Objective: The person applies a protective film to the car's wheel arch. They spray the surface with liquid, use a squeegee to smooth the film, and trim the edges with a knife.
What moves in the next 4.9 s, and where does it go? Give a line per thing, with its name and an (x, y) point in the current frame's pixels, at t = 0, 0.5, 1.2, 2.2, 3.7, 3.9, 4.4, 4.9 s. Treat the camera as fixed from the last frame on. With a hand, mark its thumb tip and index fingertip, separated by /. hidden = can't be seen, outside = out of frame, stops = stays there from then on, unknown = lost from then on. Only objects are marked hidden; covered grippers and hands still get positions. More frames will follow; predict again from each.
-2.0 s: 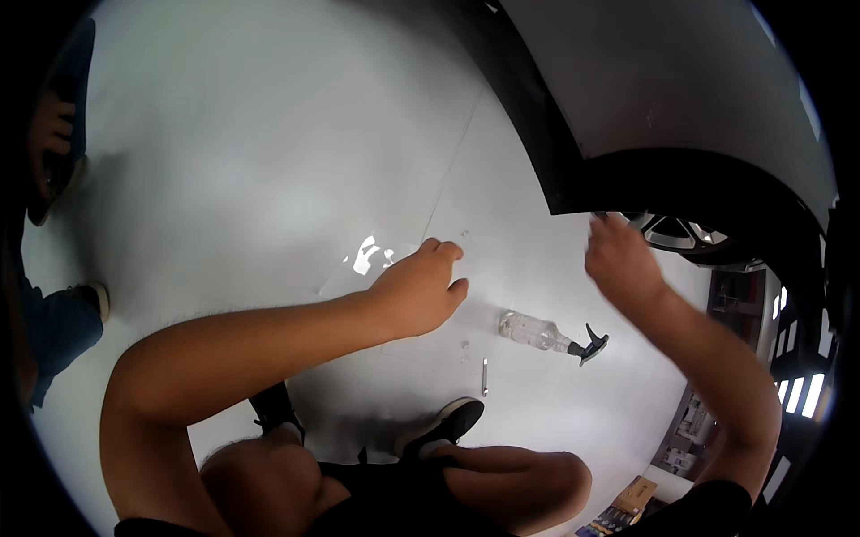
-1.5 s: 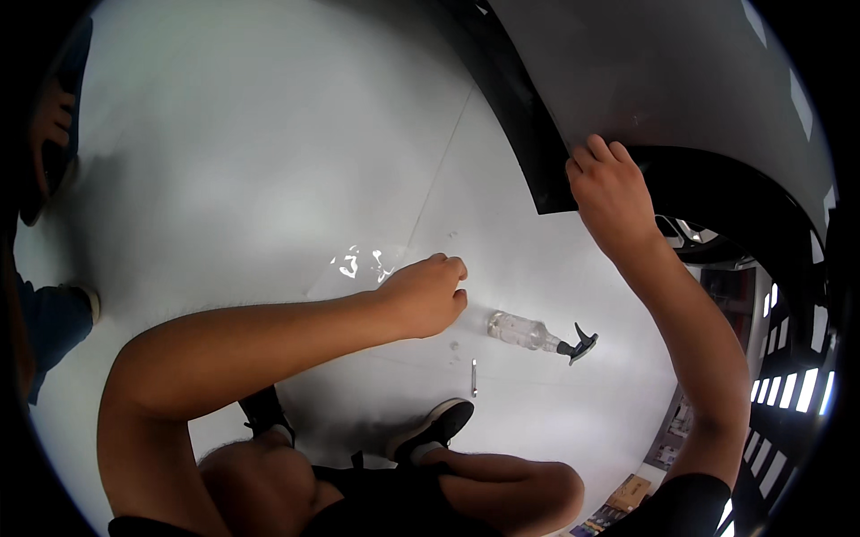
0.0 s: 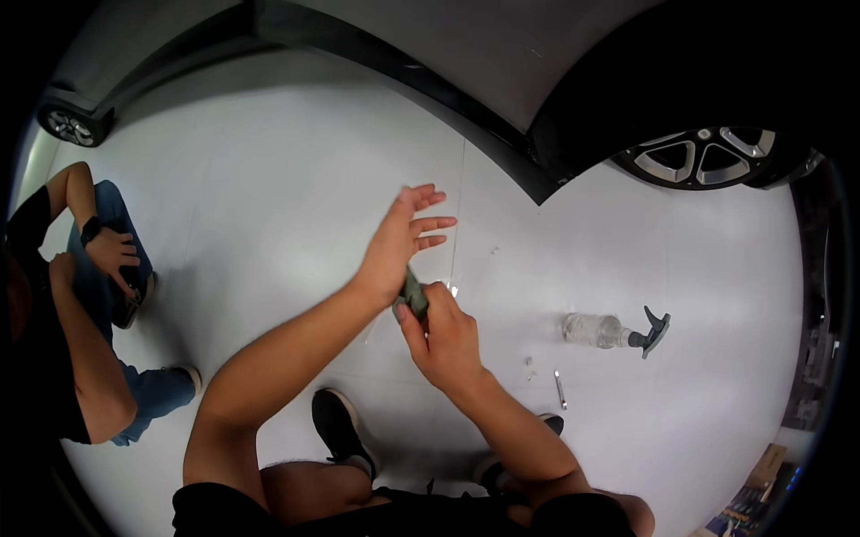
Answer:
green squeegee: (413, 295) (559, 198) (514, 183) (588, 211) (453, 209) (425, 284) (513, 160) (534, 176)
left hand: (411, 189)/(431, 190) (550, 221)/(564, 197) (528, 184)/(520, 183) (565, 250)/(580, 233) (427, 206)/(459, 220) (379, 167)/(421, 174) (406, 207)/(426, 216) (422, 232)/(440, 239)
right hand: (403, 313)/(415, 298) (560, 207)/(576, 212) (536, 194)/(550, 193) (579, 223)/(584, 238) (479, 231)/(478, 200) (454, 290)/(456, 260) (540, 179)/(546, 149) (551, 187)/(564, 209)

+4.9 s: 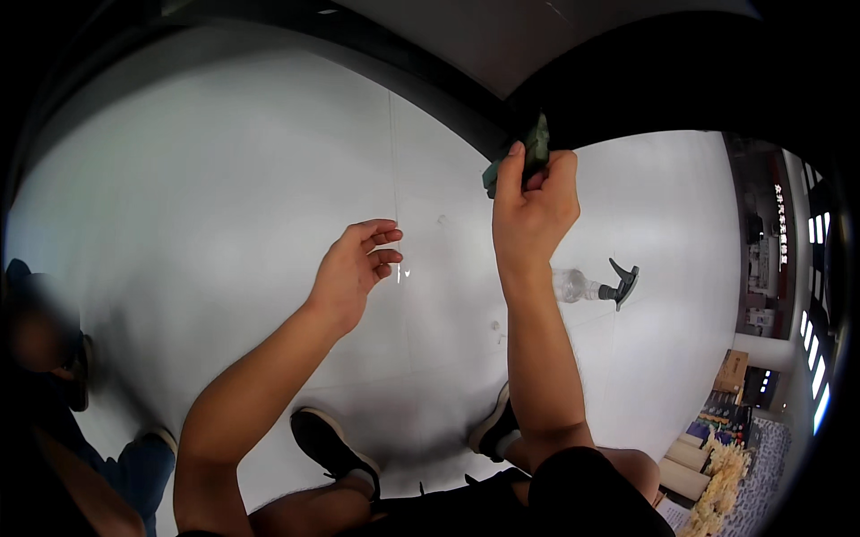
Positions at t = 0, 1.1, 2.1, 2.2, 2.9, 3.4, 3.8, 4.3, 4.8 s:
green squeegee: (524, 156) (449, 376) stops
clear protective film: (383, 290) (361, 298) (520, 362) (523, 359) (550, 335) (519, 289) (494, 287) (425, 278) (374, 301)
translucent backing sheet: hidden hidden hidden hidden hidden hidden (537, 295) (456, 266) (471, 252)
left hand: (369, 224)/(388, 226) (350, 297)/(323, 276) (526, 362)/(524, 363) (529, 361)/(528, 359) (559, 358)/(561, 347) (558, 335)/(555, 329) (516, 322)/(514, 321) (404, 296)/(405, 299) (291, 274)/(303, 285)
right hand: (523, 156)/(539, 180) (448, 343)/(455, 338) (528, 384)/(541, 349) (530, 379)/(544, 347) (563, 362)/(572, 348) (564, 334)/(573, 313) (545, 295)/(542, 299) (474, 259)/(473, 261) (501, 249)/(506, 246)

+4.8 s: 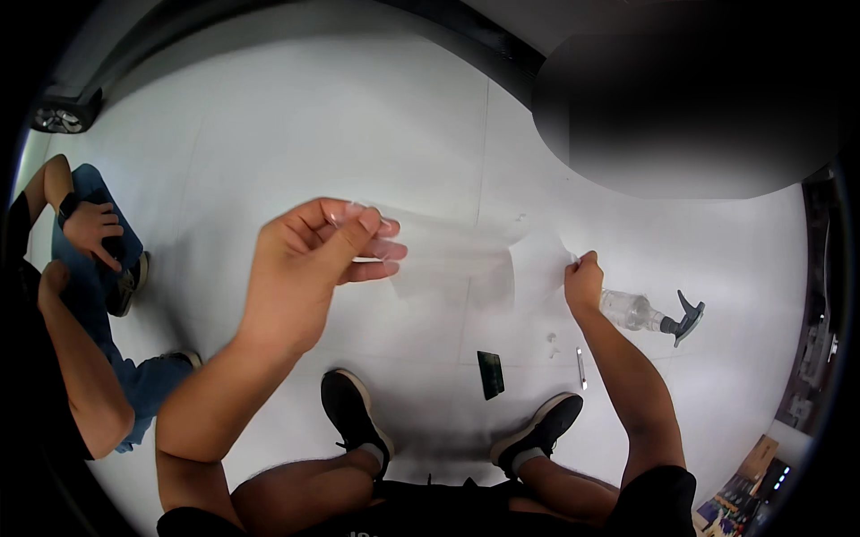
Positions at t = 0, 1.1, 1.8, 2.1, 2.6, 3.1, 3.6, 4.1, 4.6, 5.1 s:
clear protective film: (437, 255) (472, 291) (449, 247) (435, 250) (457, 240) (477, 294) (563, 275) (500, 171) (603, 129) (613, 133)
clear spray bottle: (644, 314) (644, 314) (644, 314) (640, 313) (602, 384) (651, 341) (649, 285) stops
left hand: (362, 209)/(371, 224) (424, 279)/(444, 194) (440, 257)/(457, 254) (430, 246)/(436, 244) (449, 241)/(455, 242) (466, 253)/(470, 248) (485, 215)/(501, 210) (452, 144)/(447, 135) (565, 94)/(549, 83) (570, 80)/(555, 67)
right hand: (574, 264)/(579, 262) (533, 283)/(537, 272) (610, 364)/(636, 346) (649, 305)/(657, 274) (558, 367)/(560, 356) (680, 308)/(684, 296) (592, 370)/(618, 335) (549, 241)/(559, 228) (656, 213)/(664, 218) (663, 196)/(669, 200)

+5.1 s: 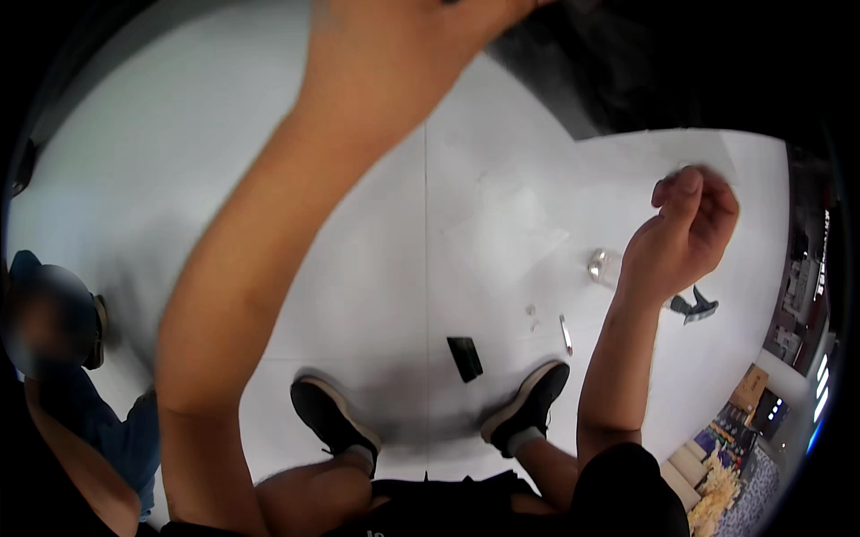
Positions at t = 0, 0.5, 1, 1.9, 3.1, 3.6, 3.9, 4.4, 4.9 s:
green squeegee: (465, 358) (464, 351) (628, 152) (609, 132) (614, 135) (600, 161) (655, 195) (613, 146) (598, 133)
clear protective film: (632, 87) (606, 66) (579, 47) (585, 53) (599, 64) (595, 67) (583, 70) (599, 73) (596, 55)
left hand: outside (447, 24)/outside (542, 187)/(588, 162) (459, 19)/outside (476, 28)/(451, 11) (470, 20)/(444, 9) (454, 37)/(433, 20) (506, 62)/(474, 45) (500, 84)/(482, 71)
right hand: (684, 172)/(689, 176) (461, 367)/(478, 340) (583, 162)/(606, 184) (606, 131)/(624, 166) (607, 127)/(625, 182) (565, 149)/(594, 186) (642, 185)/(651, 219) (603, 135)/(621, 181) (609, 117)/(631, 176)

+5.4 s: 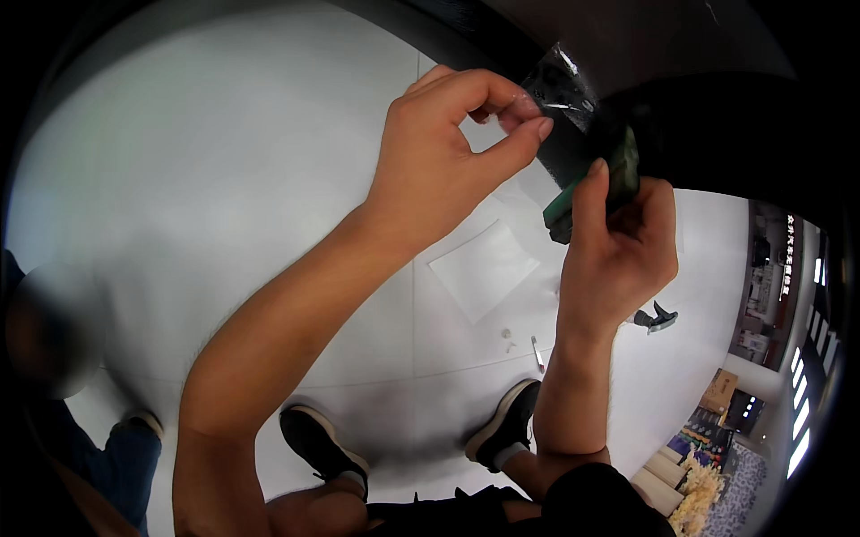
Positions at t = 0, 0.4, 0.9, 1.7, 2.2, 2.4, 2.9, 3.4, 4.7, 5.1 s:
green squeegee: (595, 185) (597, 167) (594, 281) (607, 169) (638, 264) (599, 196) (604, 174) (605, 162) (633, 235) (635, 171)
clear protective film: (578, 114) (572, 116) (578, 137) (562, 122) (577, 139) (573, 137) (570, 147) (562, 124) stops
left hand: (537, 133)/(527, 114) (540, 101)/(520, 77) (561, 98)/(525, 61) (569, 167)/(544, 156) (557, 134)/(535, 118) (559, 111)/(534, 99) (544, 138)/(541, 120) (533, 74)/(514, 53) (504, 173)/(576, 121) (513, 172)/(578, 111)
right hand: (594, 163)/(610, 203) (595, 152)/(618, 192) (594, 241)/(622, 245) (595, 154)/(623, 179) (623, 218)/(646, 241) (595, 186)/(620, 201) (600, 147)/(625, 181) (598, 149)/(627, 181) (616, 201)/(640, 215) (626, 136)/(652, 166)

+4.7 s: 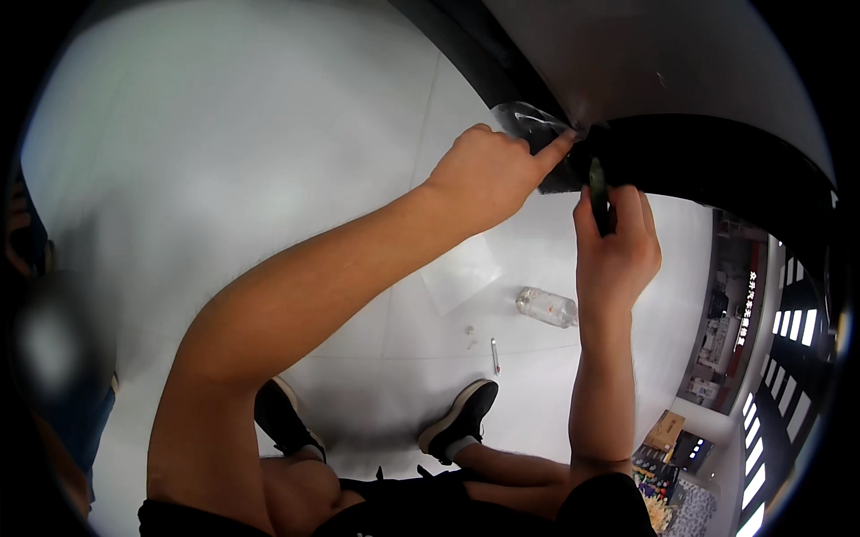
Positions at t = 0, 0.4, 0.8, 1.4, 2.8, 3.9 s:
green squeegee: (598, 199) (601, 158) (589, 191) (600, 216) (599, 219) (501, 380)
left hand: (500, 168)/(561, 138) (509, 168)/(565, 130) (499, 167)/(555, 132) (507, 193)/(555, 168) (489, 196)/(566, 170) (500, 353)/(515, 343)
right hand: (585, 195)/(603, 205) (598, 148)/(614, 170) (570, 187)/(586, 198) (568, 200)/(585, 210) (580, 210)/(597, 203) (484, 349)/(487, 340)

